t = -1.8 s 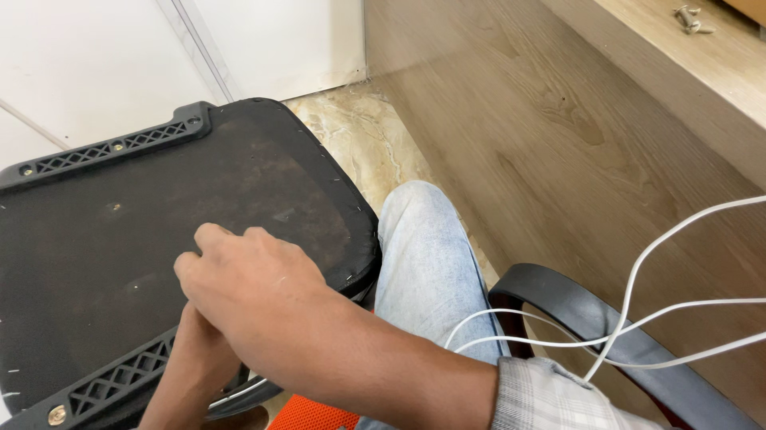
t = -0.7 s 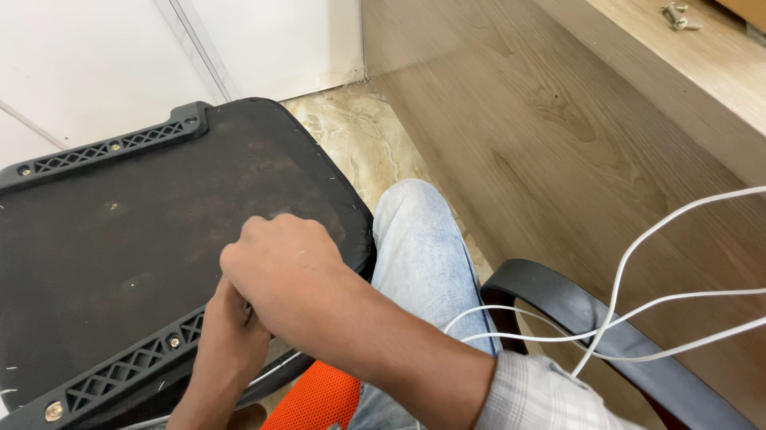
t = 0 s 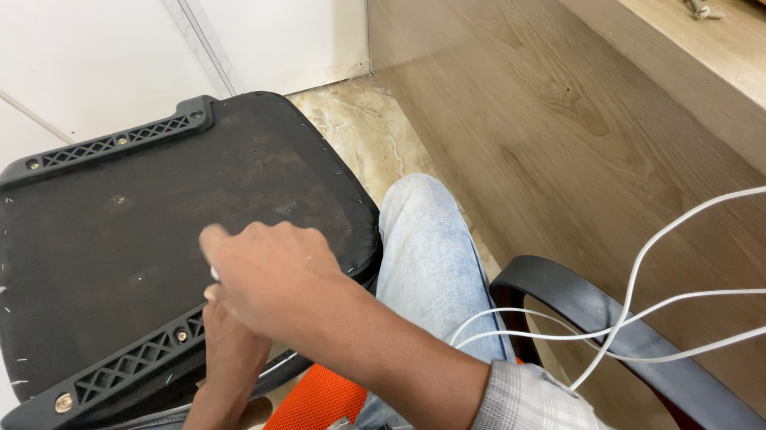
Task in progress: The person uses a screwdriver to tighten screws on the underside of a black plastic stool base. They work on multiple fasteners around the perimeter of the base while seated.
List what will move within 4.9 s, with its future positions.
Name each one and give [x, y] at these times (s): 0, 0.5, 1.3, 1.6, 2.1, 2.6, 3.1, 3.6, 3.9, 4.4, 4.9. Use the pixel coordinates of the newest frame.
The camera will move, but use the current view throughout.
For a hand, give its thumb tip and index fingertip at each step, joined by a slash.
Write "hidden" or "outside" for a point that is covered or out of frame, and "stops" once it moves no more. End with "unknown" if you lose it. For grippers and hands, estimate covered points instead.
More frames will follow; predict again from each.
screwdriver with a white cap: [215, 274] [234, 254] [233, 255] [232, 256] [218, 258] [230, 242] [232, 246] [234, 249] [211, 263] [170, 290] [218, 232]
left hand: [272, 299]/[262, 289] [293, 302]/[272, 290] [267, 289]/[256, 274] [274, 288]/[249, 274] [270, 280]/[255, 257] [256, 273]/[250, 268] [276, 295]/[266, 279] [267, 277]/[263, 274] [267, 286]/[261, 267] [239, 284]/[223, 275] [248, 262]/[228, 247]
right hand: [224, 294]/[236, 269] [231, 299]/[231, 277] [217, 286]/[227, 264] [237, 300]/[216, 272] [222, 305]/[191, 275] [237, 285]/[213, 250] [264, 292]/[250, 269] [245, 296]/[236, 264] [238, 281]/[227, 258] [190, 318]/[184, 267] [205, 277]/[200, 247]

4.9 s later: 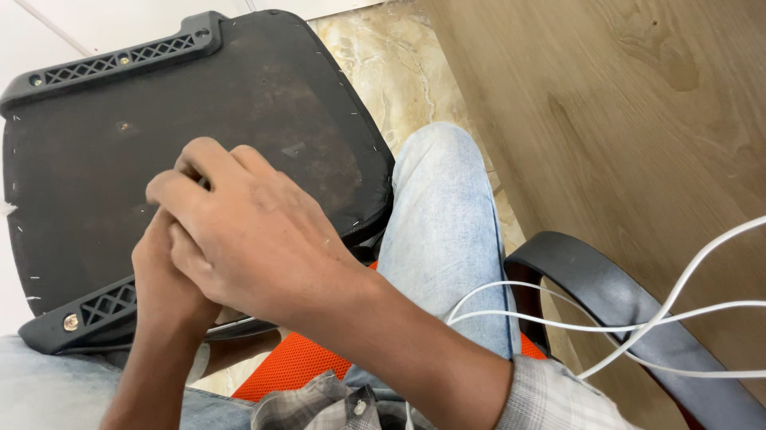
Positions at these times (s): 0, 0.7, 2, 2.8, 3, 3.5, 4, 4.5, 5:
screwdriver with a white cap: [201, 184] hidden hidden hidden [210, 200] [191, 217] hidden hidden hidden
left hand: [239, 220]/[220, 201] [250, 228]/[244, 202] [257, 244]/[251, 233] [258, 244]/[252, 248] [275, 245]/[259, 223] [240, 238]/[240, 238] [241, 235]/[241, 239] [259, 240]/[249, 233] [270, 236]/[250, 225]
right hand: [177, 237]/[173, 201] [218, 221]/[230, 204] [183, 256]/[232, 224] [190, 261]/[217, 236] [206, 257]/[196, 216] [189, 255]/[222, 231] [195, 252]/[233, 223] [228, 245]/[223, 221] [214, 233]/[239, 215]

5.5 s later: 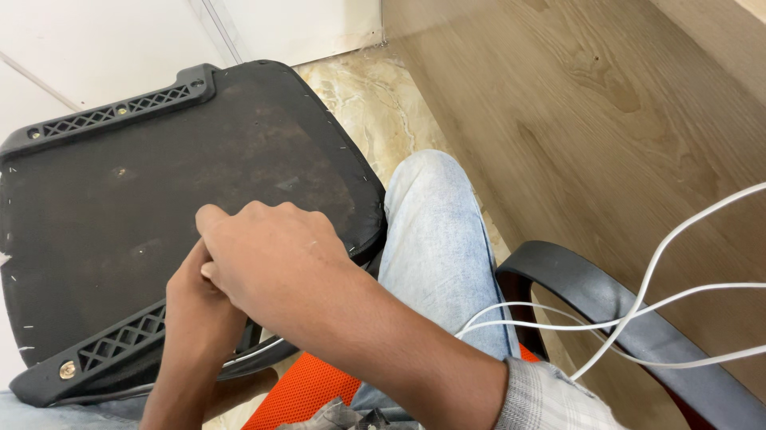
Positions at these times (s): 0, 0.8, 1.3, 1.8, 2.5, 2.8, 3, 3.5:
left hand: [253, 256]/[247, 250] [262, 278]/[260, 280] [272, 278]/[266, 281] [269, 273]/[267, 257] [279, 281]/[269, 267] [262, 296]/[256, 278] [268, 285]/[260, 282] [264, 282]/[266, 272]
right hand: [209, 268]/[232, 250] [235, 290]/[223, 272] [258, 276]/[259, 244] [269, 267]/[285, 246] [261, 280]/[266, 269] [251, 303]/[236, 297] [240, 292]/[230, 285] [247, 287]/[242, 279]

